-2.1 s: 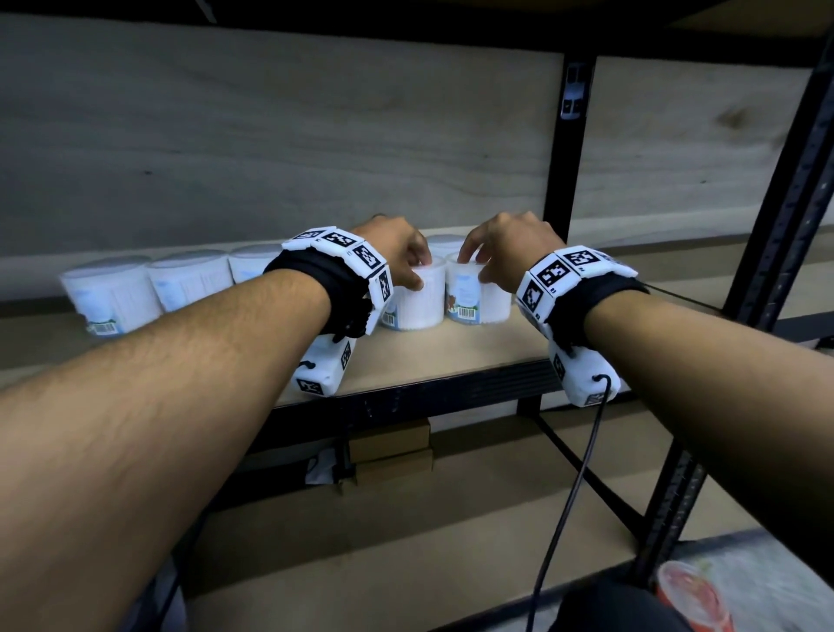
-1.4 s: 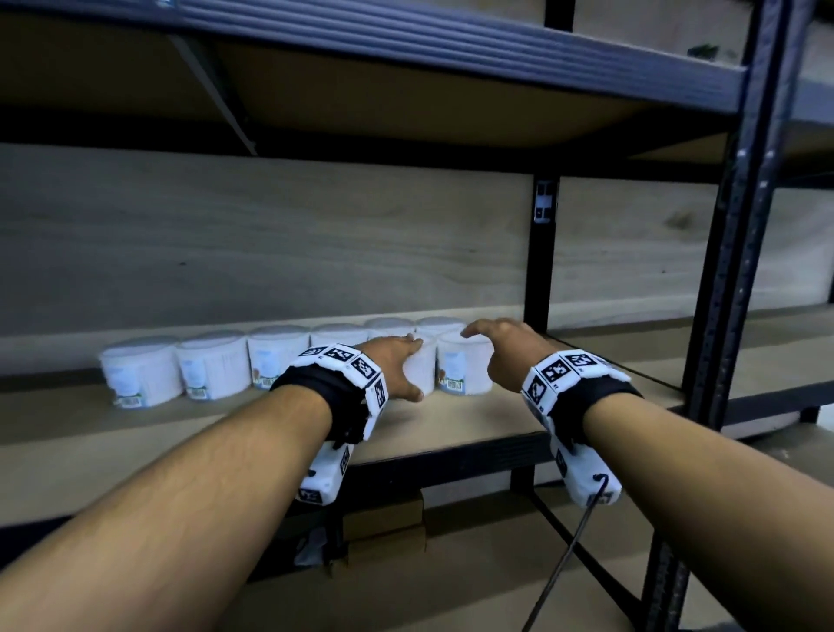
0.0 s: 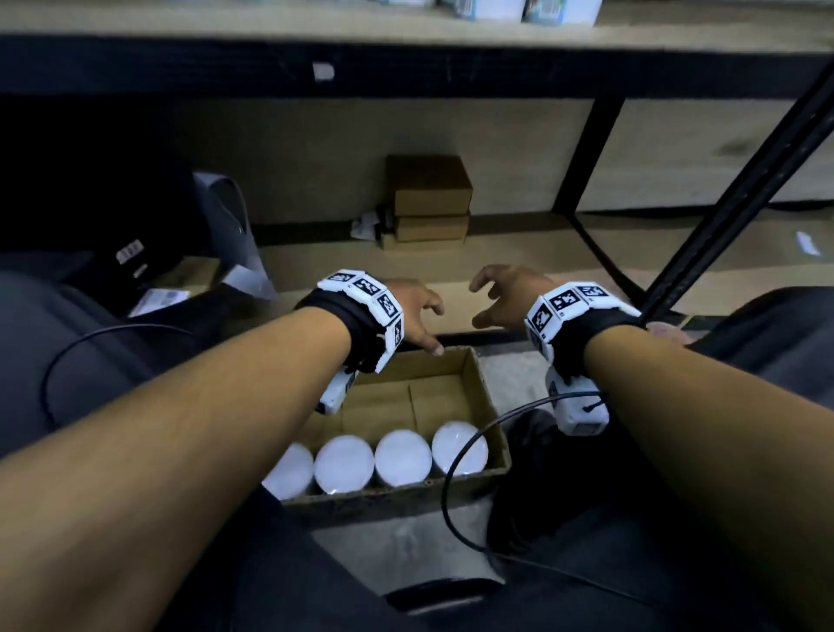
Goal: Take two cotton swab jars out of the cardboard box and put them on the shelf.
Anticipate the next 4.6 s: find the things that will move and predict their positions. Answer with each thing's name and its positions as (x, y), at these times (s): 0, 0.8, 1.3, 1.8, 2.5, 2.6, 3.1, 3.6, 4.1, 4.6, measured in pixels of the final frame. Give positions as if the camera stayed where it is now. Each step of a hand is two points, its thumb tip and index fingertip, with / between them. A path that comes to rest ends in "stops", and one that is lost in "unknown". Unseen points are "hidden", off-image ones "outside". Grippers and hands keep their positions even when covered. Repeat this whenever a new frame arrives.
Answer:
white cotton swab jar: (403, 457) (411, 448) (413, 448) (412, 434) (402, 404) (397, 394) (361, 299) (329, 91) outside outside
white cotton swab jar: (460, 448) (449, 439) (446, 440) (442, 428) (436, 401) (436, 391) (424, 293) (446, 80) outside outside
left hand: (443, 350)/(439, 310) (427, 464)/(419, 433) (426, 482)/(423, 424) (423, 471)/(418, 417) (407, 433)/(404, 383) (406, 418)/(400, 369) (380, 313)/(374, 261) (378, 89)/(357, 17) outside outside
right hand: (474, 322)/(475, 292) (441, 458)/(446, 414) (444, 468)/(449, 416) (436, 460)/(449, 408) (434, 415)/(443, 365) (432, 403)/(443, 354) (421, 304)/(431, 248) (415, 74)/(417, 18) outside outside

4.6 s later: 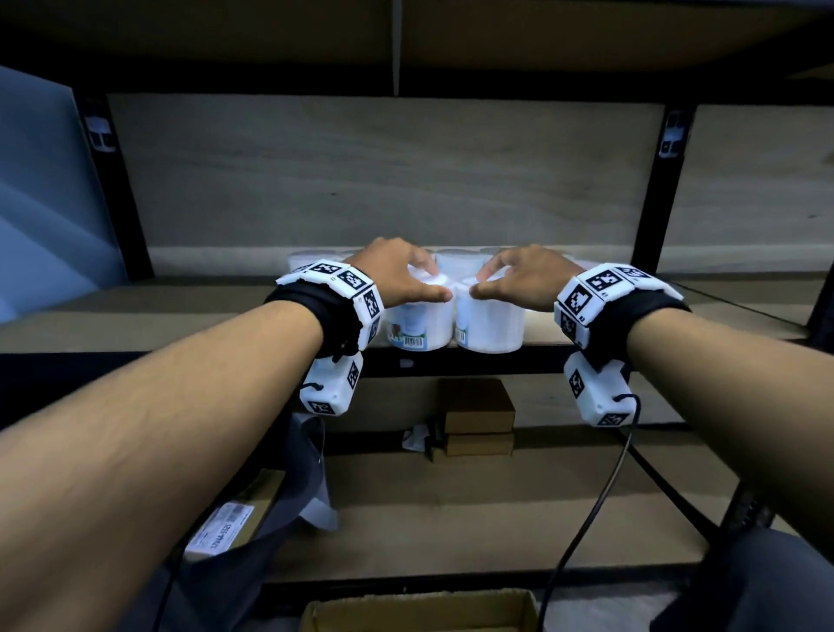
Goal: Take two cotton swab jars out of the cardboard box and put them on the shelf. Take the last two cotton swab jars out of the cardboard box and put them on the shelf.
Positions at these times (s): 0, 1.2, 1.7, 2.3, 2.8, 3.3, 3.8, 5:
white cotton swab jar: (420, 314) (422, 315) (421, 300) (420, 292) (423, 288) stops
white cotton swab jar: (490, 315) (487, 314) (476, 300) (471, 292) stops
left hand: (449, 293)/(437, 274) (419, 291)/(441, 276) (420, 282)/(435, 266) (417, 274)/(434, 261) (422, 290)/(433, 256) (436, 338)/(437, 301) (406, 511)/(403, 477) outside
right hand: (468, 289)/(478, 282) (493, 295)/(473, 282) (487, 285)/(469, 272) (481, 279)/(467, 268) (491, 273)/(464, 262) (482, 326)/(474, 289) (459, 480)/(456, 449) outside

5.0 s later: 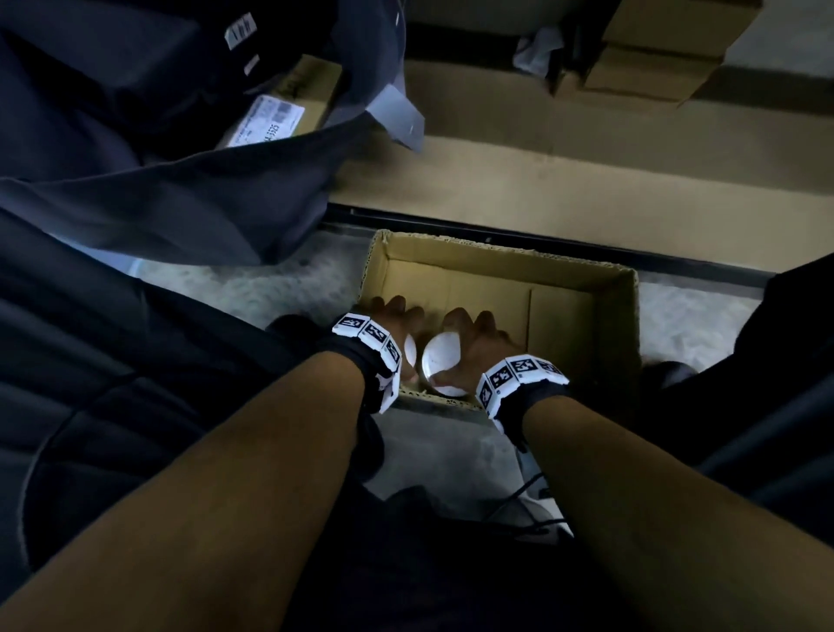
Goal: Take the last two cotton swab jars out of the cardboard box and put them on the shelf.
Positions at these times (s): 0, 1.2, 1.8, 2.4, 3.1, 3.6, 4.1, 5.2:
white cotton swab jar: (405, 352) (411, 331) (350, 148) hidden hidden hidden hidden outside
white cotton swab jar: (444, 362) (461, 329) (566, 170) hidden hidden hidden hidden hidden
left hand: (405, 384)/(415, 327) (414, 345)/(419, 292) (435, 137)/(442, 17) unknown
right hand: (429, 382)/(450, 324) (440, 336)/(473, 264) (481, 110)/(520, 2) unknown

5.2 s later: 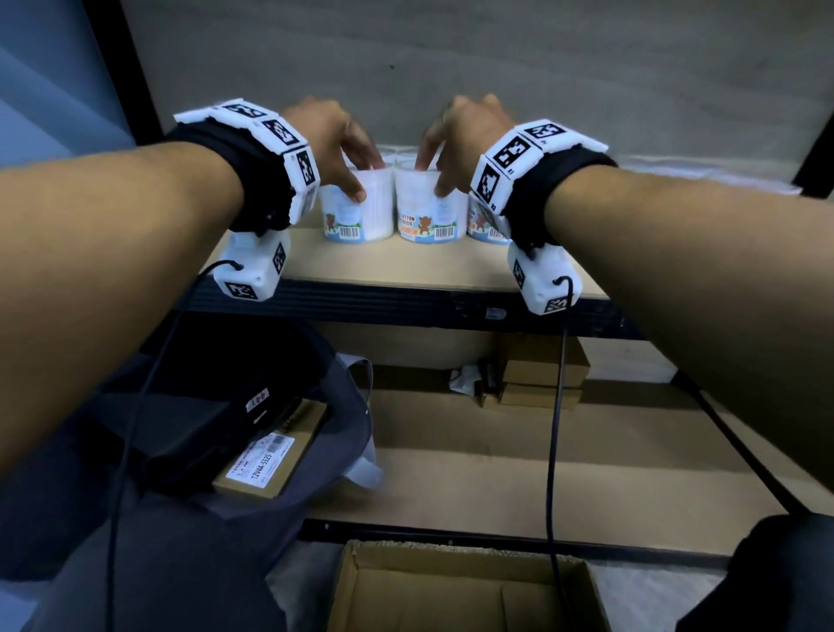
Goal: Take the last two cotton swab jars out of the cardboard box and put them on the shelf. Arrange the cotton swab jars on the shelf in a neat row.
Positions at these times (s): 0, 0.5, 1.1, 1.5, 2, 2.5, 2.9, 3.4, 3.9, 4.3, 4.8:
white cotton swab jar: (671, 200) (671, 200) (671, 200) (671, 200) (671, 200) (674, 207) (690, 215) (732, 230) (759, 239) (759, 239) (738, 245)
white cotton swab jar: (756, 209) (756, 209) (756, 209) (756, 209) (756, 209) (759, 210) (788, 215) outside outside outside outside
white cotton swab jar: (358, 203) (362, 196) (373, 181) (380, 170) stops
white cotton swab jar: (431, 205) (435, 196) (463, 165) stops
left hand: (360, 195)/(377, 163) (358, 192)/(379, 163) (534, 168)/(527, 137) (675, 187)/(662, 155) (705, 206)/(701, 173) (698, 197)/(699, 180) (721, 203)/(720, 187) (768, 219)/(769, 197) (809, 227)/(802, 205) (818, 227)/(812, 199) (780, 221)/(787, 194)
right hand: (449, 177)/(423, 169) (448, 160)/(423, 161) (584, 141)/(551, 123) (710, 155)/(685, 135) (721, 186)/(721, 166) (726, 197)/(718, 181) (751, 202)/(741, 184) (810, 209)/(795, 191) outside/(831, 196) outside/(833, 195) (823, 217)/outside

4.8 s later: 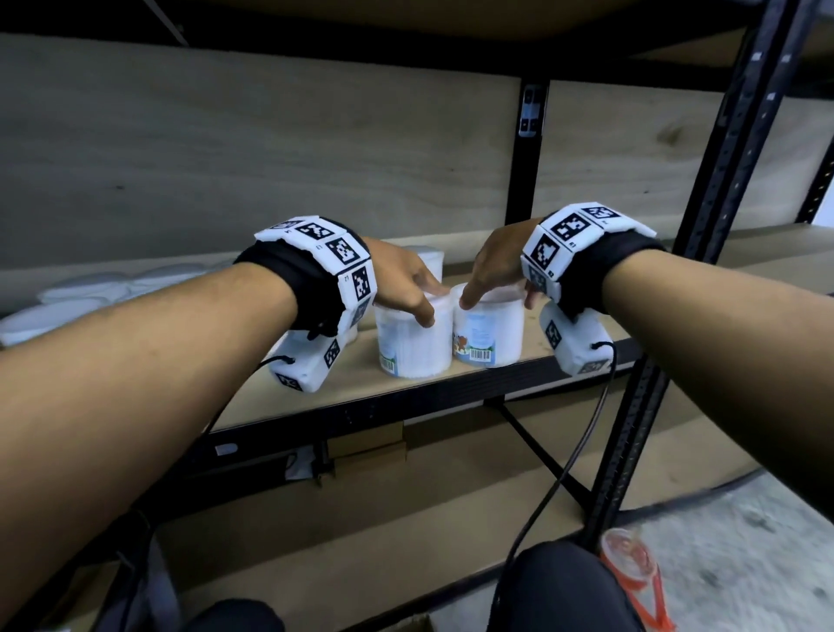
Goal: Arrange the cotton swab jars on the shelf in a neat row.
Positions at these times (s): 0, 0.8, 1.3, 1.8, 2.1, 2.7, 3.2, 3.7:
white cotton swab jar: (489, 327) (481, 326) (481, 325) (474, 326) (474, 327) (475, 330) (476, 329) (468, 340)
left hand: (431, 319)/(445, 289) (467, 316)/(413, 308) (435, 323)/(438, 291) (448, 323)/(426, 313) (460, 313)/(392, 298) (452, 295)/(408, 295) (456, 293)/(401, 291) (355, 267)/(310, 272)
right hand: (459, 309)/(482, 288) (474, 312)/(458, 296) (450, 299)/(475, 281) (454, 311)/(463, 298) (471, 309)/(454, 295) (485, 317)/(452, 306) (487, 314)/(455, 302) (421, 276)/(431, 271)

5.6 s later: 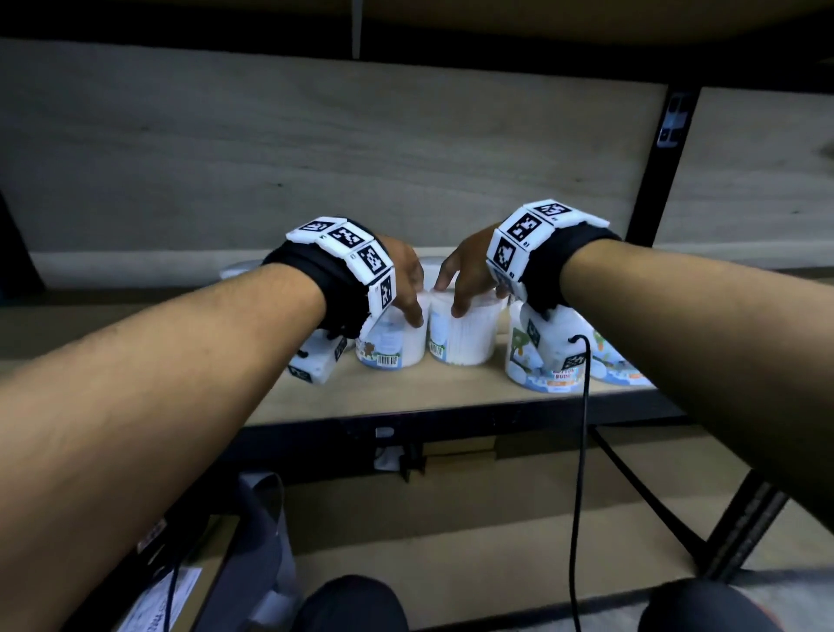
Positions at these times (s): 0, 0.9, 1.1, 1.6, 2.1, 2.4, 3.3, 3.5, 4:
white cotton swab jar: (392, 334) (386, 355) stops
white cotton swab jar: (463, 328) (474, 358) (474, 355) (473, 357) (476, 358) (475, 355) (475, 353) stops
left hand: (417, 323)/(410, 297) (428, 338)/(417, 292) (420, 334)/(424, 287) (396, 338)/(423, 304) (452, 332)/(392, 317) (416, 346)/(423, 299) (424, 345)/(417, 331) (416, 347)/(416, 336) (415, 346)/(418, 330)
right hand: (462, 307)/(442, 282) (456, 333)/(442, 305) (429, 330)/(455, 297) (466, 337)/(448, 314) (472, 341)/(441, 316) (445, 326)/(458, 298) (487, 339)/(447, 317) (487, 337)/(444, 314) (479, 321)/(456, 300)

